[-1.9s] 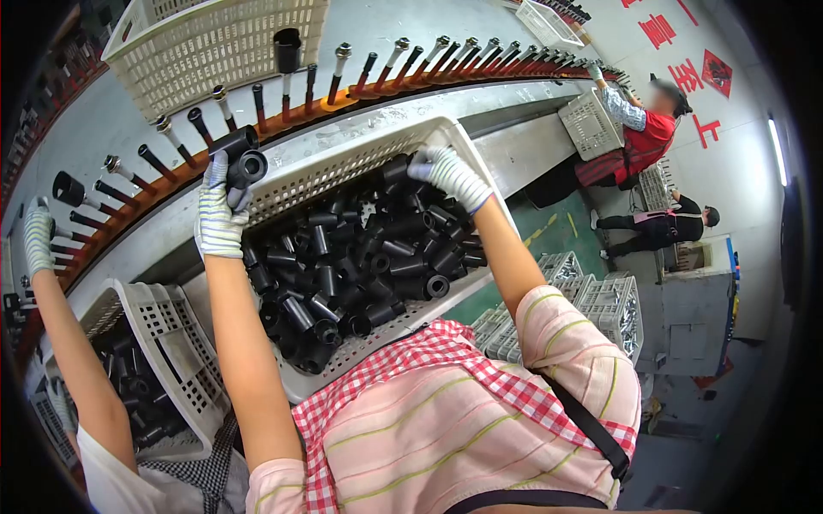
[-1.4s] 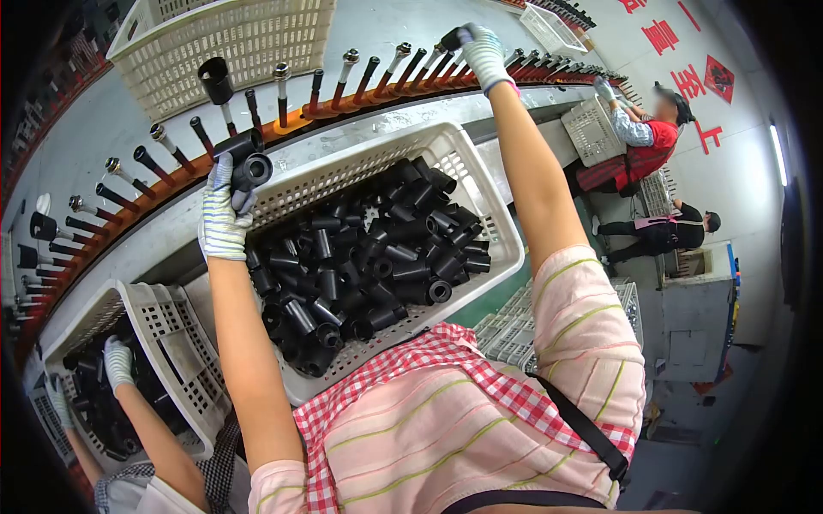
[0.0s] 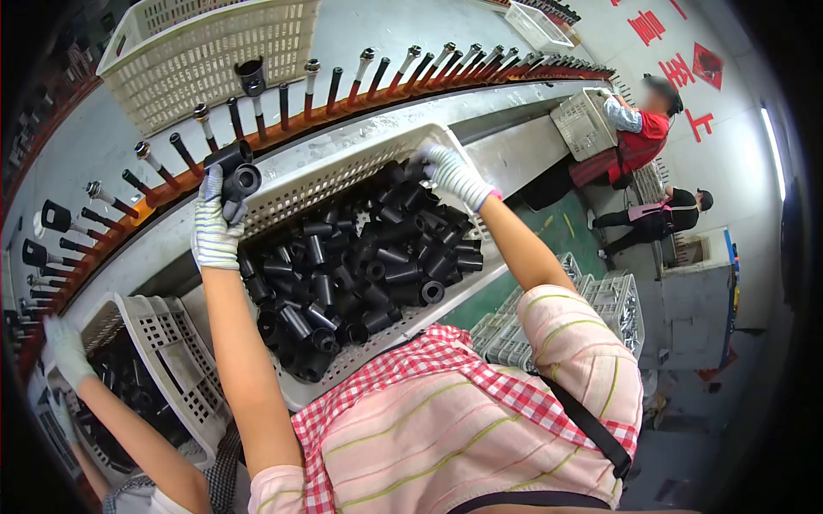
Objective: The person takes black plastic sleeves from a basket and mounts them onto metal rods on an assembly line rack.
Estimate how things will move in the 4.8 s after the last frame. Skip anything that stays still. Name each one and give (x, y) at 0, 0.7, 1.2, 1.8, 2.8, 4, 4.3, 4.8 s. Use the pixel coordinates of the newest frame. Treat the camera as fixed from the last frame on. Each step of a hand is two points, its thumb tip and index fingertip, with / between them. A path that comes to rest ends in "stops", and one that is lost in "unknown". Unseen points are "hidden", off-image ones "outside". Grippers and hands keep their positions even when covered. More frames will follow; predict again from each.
black plastic sleeve: (414, 168) (378, 40) hidden hidden hidden hidden hidden hidden
black plastic sleeve: hidden hidden hidden hidden (383, 133) (23, 274) stops
black plastic sleeve: hidden hidden hidden hidden hidden (253, 23) (361, 42) (297, 59)
right hand: (435, 166)/(415, 160) (385, 39)/(379, 32) (360, 163)/(358, 157) (397, 204)/(398, 198) (378, 173)/(383, 163) (241, 53)/(244, 43) (352, 55)/(356, 50) (305, 109)/(299, 93)

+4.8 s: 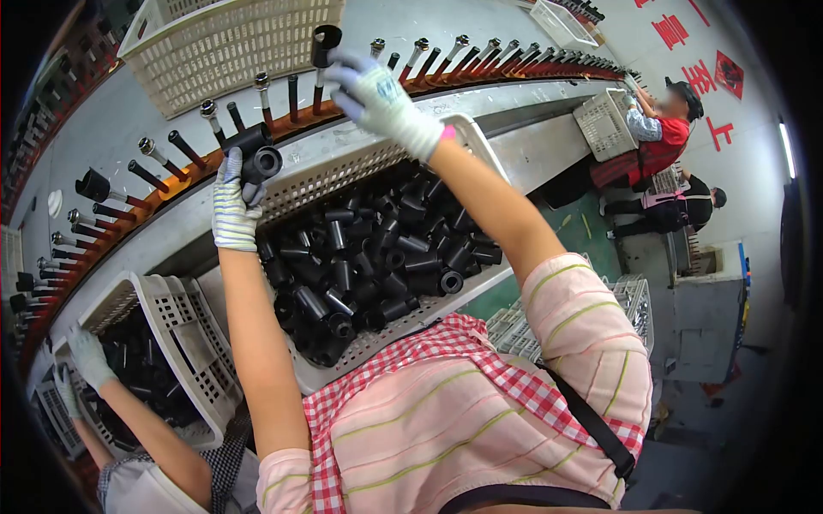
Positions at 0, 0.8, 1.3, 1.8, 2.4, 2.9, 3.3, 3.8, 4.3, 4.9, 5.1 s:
black plastic sleeve: hidden hidden (384, 39) (316, 52) (316, 52) (316, 52) (316, 52) (316, 52) (316, 52) (316, 52) hidden
black plastic sleeve: hidden hidden hidden hidden (440, 120) (398, 42) (84, 179) stops
black plastic sleeve: (248, 141) (249, 143) (250, 140) (249, 142) (250, 142) (249, 142) (249, 142) (249, 143) (251, 143) (251, 132) (270, 64)
black plastic sleeve: (262, 164) (263, 166) (263, 164) (260, 165) (262, 165) (261, 166) (261, 166) (262, 165) (263, 165) (270, 160) (285, 107)
left hand: (235, 147)/(238, 152) (236, 150)/(238, 155) (235, 149)/(239, 152) (235, 151)/(237, 154) (235, 148)/(239, 155) (236, 149)/(241, 156) (238, 150)/(239, 154) (235, 151)/(237, 157) (238, 149)/(239, 155) (243, 140)/(246, 142) (276, 74)/(265, 69)
right hand: (334, 95)/(328, 79) (377, 216)/(363, 208) (386, 30)/(387, 27) (346, 139)/(337, 121) (431, 122)/(431, 108) (393, 34)/(393, 30) (429, 213)/(428, 211) (417, 224)/(409, 207) (385, 194)/(389, 194) (361, 219)/(363, 212) (351, 225)/(348, 217)

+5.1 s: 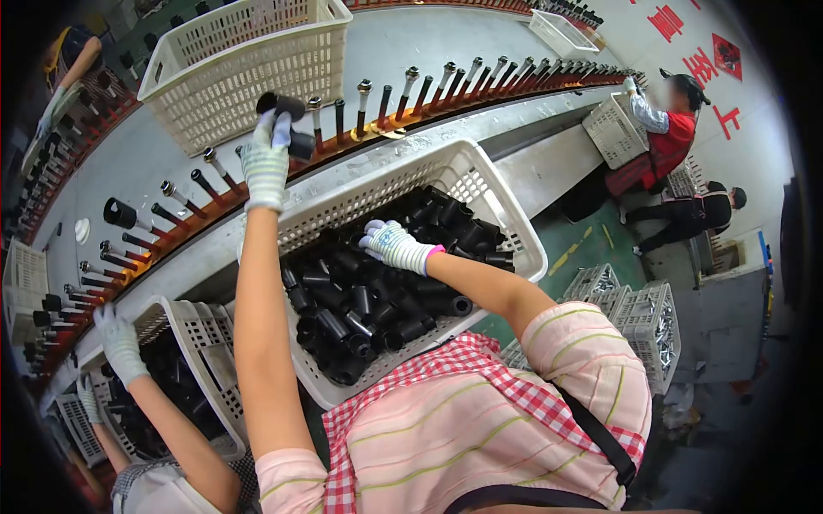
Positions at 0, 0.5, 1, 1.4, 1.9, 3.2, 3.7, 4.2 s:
black plastic sleeve: (280, 107) (242, 116) (180, 153) (180, 153) (180, 153) (180, 153) hidden hidden
black plastic sleeve: (298, 145) (243, 163) (224, 184) hidden hidden hidden hidden hidden
black plastic sleeve: hidden (373, 178) (388, 68) (342, 79) (265, 107) stops
black plastic sleeve: hidden hidden hidden hidden (464, 65) (348, 78) stops
left hand: (287, 116)/(277, 111) (247, 126)/(241, 112) (212, 179)/(197, 160) (348, 242)/(343, 232) (362, 255)/(358, 246) (225, 183)/(241, 183) (228, 181)/(243, 182) (231, 185)/(235, 176)
right hand: (369, 252)/(366, 244) (381, 178)/(382, 173) (383, 61)/(386, 57) (343, 91)/(341, 70) (478, 45)/(478, 47) (349, 245)/(331, 240) (342, 248)/(345, 247) (433, 55)/(445, 57)

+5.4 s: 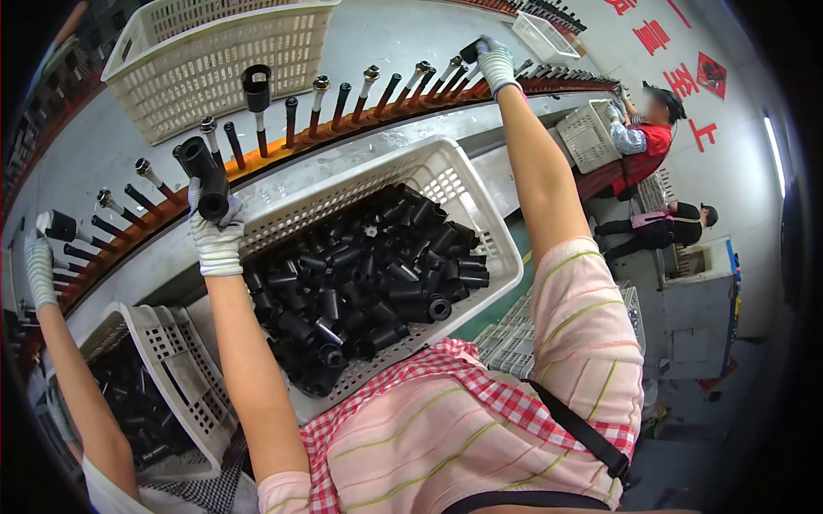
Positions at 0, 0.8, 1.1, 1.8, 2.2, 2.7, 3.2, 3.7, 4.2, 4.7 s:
black plastic sleeve: (473, 51) (67, 240) (67, 240) (67, 240) (67, 240) (67, 240) (67, 240) (67, 240) (67, 240) hidden
black plastic sleeve: hidden hidden hidden hidden (402, 84) (367, 69) (296, 85) stops
black plastic sleeve: hidden hidden hidden hidden hidden hidden (447, 51) (437, 58) (388, 69) (388, 69)
right hand: (482, 40)/(486, 34) (339, 242)/(326, 234) (337, 233)/(340, 222) (310, 272)/(303, 267) (416, 84)/(416, 84) (374, 67)/(379, 62) (457, 58)/(462, 37) (440, 47)/(437, 41) (370, 251)/(366, 249) (360, 239)/(352, 229)

